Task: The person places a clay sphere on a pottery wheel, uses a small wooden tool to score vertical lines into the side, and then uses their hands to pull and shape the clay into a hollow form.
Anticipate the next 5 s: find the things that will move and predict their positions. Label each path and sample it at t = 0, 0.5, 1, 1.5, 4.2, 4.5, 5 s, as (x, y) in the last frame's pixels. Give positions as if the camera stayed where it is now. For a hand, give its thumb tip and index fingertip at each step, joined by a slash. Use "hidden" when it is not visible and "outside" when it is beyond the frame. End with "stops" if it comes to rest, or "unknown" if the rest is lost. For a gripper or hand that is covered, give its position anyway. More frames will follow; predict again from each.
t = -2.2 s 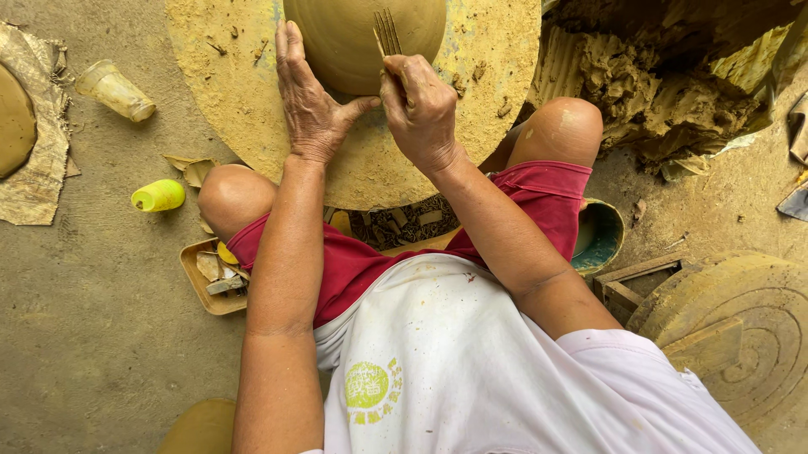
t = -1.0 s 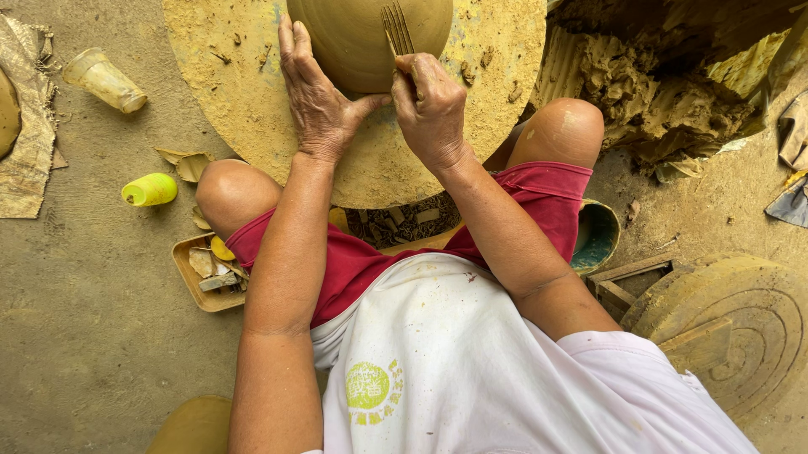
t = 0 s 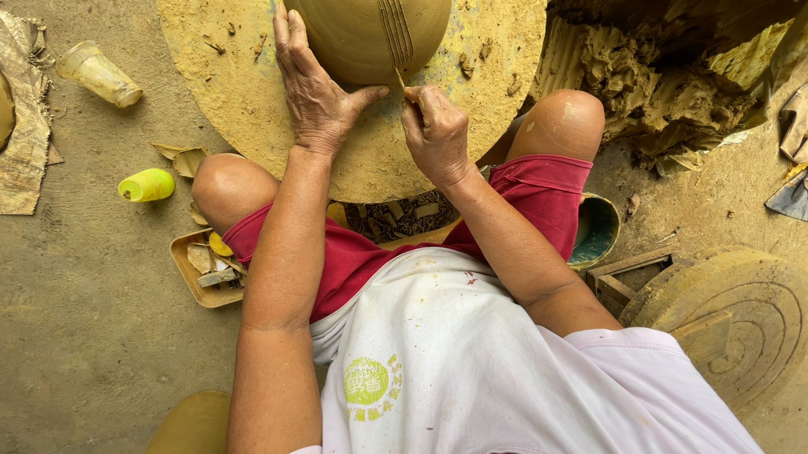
small fork-like scoring tool: (403, 82) (419, 90) (433, 114) (418, 133) hidden hidden hidden
left hand: (382, 93)/(299, 14) (383, 88)/(298, 19) (386, 110)/(382, 107) (415, 141)/(408, 125) (223, 84)/(223, 74) (224, 42)/(221, 31) (222, 38)/(215, 31)
right hand: (409, 99)/(407, 94) (427, 109)/(426, 101) (444, 119)/(438, 113) (427, 134)/(429, 128) (546, 246)/(545, 239) (547, 247)/(549, 243) (541, 91)/(530, 95)

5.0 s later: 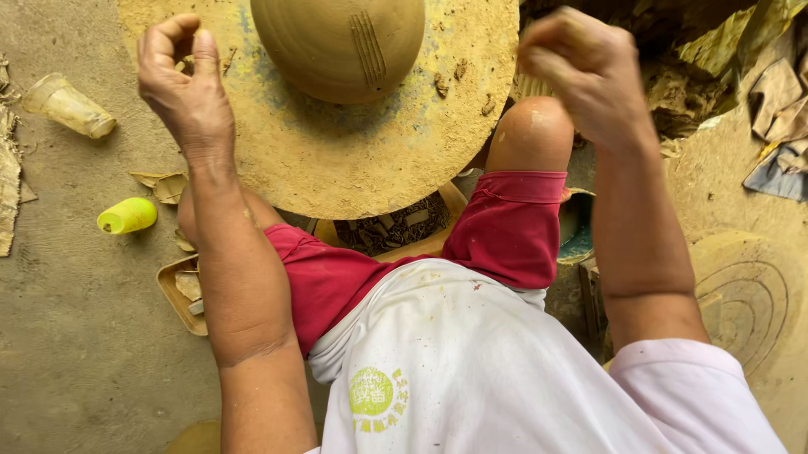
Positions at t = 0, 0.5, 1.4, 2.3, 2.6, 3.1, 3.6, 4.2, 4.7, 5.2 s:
small lump of clay: hidden hidden hidden hidden hidden hidden (661, 106) (424, 222) (405, 191) (407, 193)
left hand: (205, 30)/(197, 23) (218, 26)/(204, 28) (231, 32)/(219, 26) (255, 141)/(187, 67) (252, 143)/(189, 69) (258, 140)/(193, 64) (274, 162)/(209, 100) (432, 226)/(421, 191) (416, 194)/(408, 170) (418, 193)/(408, 172)

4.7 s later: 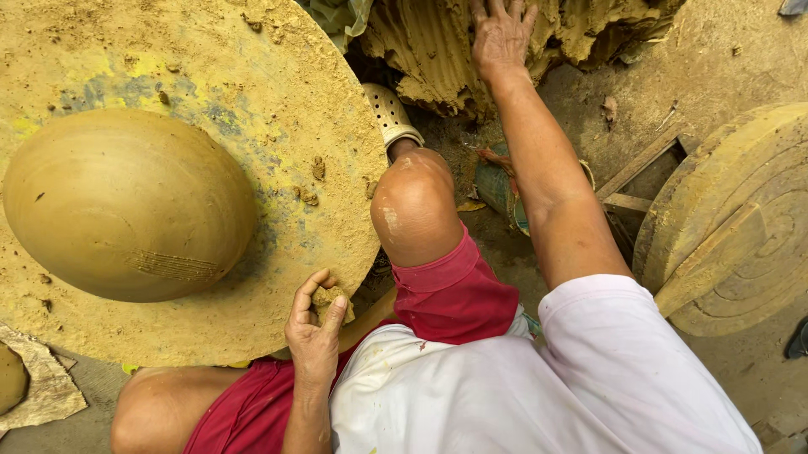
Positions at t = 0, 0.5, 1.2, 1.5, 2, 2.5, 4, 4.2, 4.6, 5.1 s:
small lump of clay: (331, 303) (335, 303) (334, 301) (335, 304) (336, 304) (337, 307) (343, 369) (350, 372) (338, 394) (353, 384)
left hand: (343, 300)/(327, 274) (346, 297)/(329, 272) (347, 300)/(329, 274) (348, 302)/(331, 277) (348, 303)/(331, 278) (349, 304)/(331, 279) (354, 372)/(332, 338) (369, 392)/(329, 340) (355, 416)/(301, 355) (342, 380)/(330, 359)
right hand: (494, 24)/outside outside (486, 70)/(478, 32) (463, 56)/(467, 36) (461, 33)/(459, 29) (467, 35)/(465, 33) (610, 117)/(609, 83) (619, 215)/(661, 124) (365, 418)/(326, 374) (354, 386)/(338, 370)

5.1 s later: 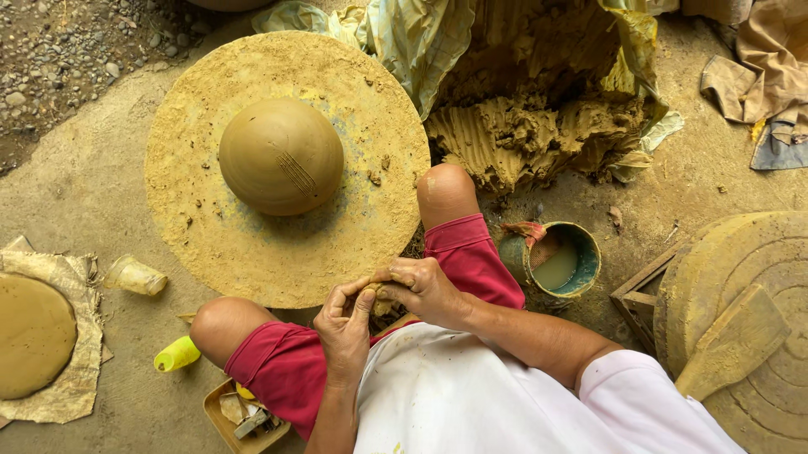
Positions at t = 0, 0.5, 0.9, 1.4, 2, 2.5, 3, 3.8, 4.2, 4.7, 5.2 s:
small lump of clay: (380, 296) (375, 290) (365, 267) (376, 281) (370, 282) (375, 284) (374, 288) (373, 272) (377, 286) (378, 289) (362, 279)
left hand: (373, 290)/(367, 276) (378, 304)/(360, 276) (379, 286)/(337, 255) (384, 293)/(365, 267) (387, 301)/(355, 267) (388, 305)/(344, 261) (374, 293)/(365, 271) (374, 297)/(348, 270) (374, 287)/(364, 270) (377, 296)/(363, 278) (370, 302)/(318, 272)
right hand: (381, 293)/(373, 275) (384, 304)/(371, 274) (380, 282)/(368, 241) (387, 286)/(375, 261) (387, 291)/(371, 265) (393, 278)/(379, 264) (389, 298)/(379, 281) (387, 286)/(369, 244) (385, 289)/(374, 269) (388, 293)/(375, 275) (378, 296)/(358, 245)

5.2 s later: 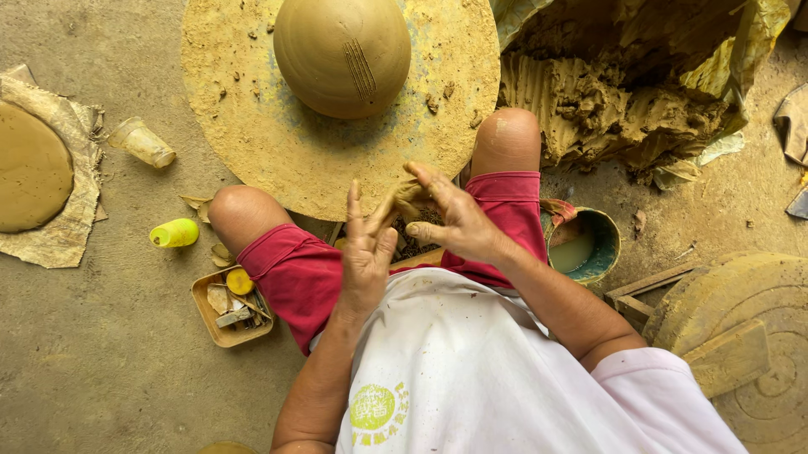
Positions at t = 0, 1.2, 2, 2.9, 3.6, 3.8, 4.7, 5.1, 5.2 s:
small lump of clay: (401, 206) (400, 206) (404, 207) (410, 203) (401, 208) (401, 212) (423, 197) (386, 206) (373, 217)
left hand: (405, 231)/(360, 184) (403, 224)/(386, 194) (405, 228)/(373, 186) (412, 236)/(372, 181) (409, 230)/(387, 189) (407, 220)/(396, 196) (417, 235)/(402, 196) (398, 221)/(361, 171) (394, 213)/(362, 175)
right hand: (410, 229)/(406, 170) (412, 223)/(401, 197) (416, 221)/(408, 198) (417, 206)/(410, 185) (415, 229)/(409, 188) (414, 213)/(411, 200) (429, 208)/(421, 181) (408, 232)/(399, 190) (418, 230)/(410, 188)

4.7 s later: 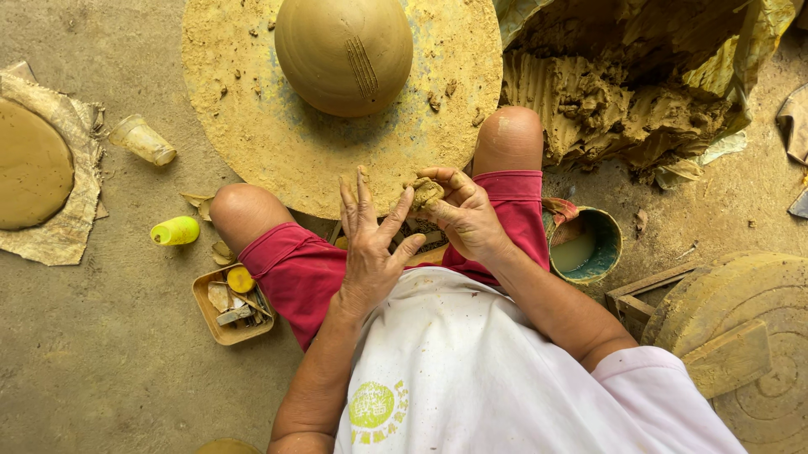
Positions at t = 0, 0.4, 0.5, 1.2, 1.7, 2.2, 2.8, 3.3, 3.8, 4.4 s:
small lump of clay: (424, 195) (387, 204) (374, 215) (383, 234) (437, 164) (432, 96) (393, 47) (387, 44) (382, 38) (373, 29)
left hand: (418, 234)/(404, 195) (399, 220)/(362, 168) (395, 212)/(363, 172) (332, 212)/(373, 213) (398, 229)/(358, 188) (415, 233)/(388, 189) (422, 231)/(413, 185) (430, 231)/(424, 186) stops
right hand: (430, 207)/(422, 179) (408, 231)/(400, 188) (419, 229)/(412, 187) (397, 247)/(398, 207) (458, 171)/(435, 152) (433, 106)/(435, 85) (391, 62)/(395, 34) (386, 55)/(394, 26) (377, 48)/(384, 22) (364, 36)/(369, 17)

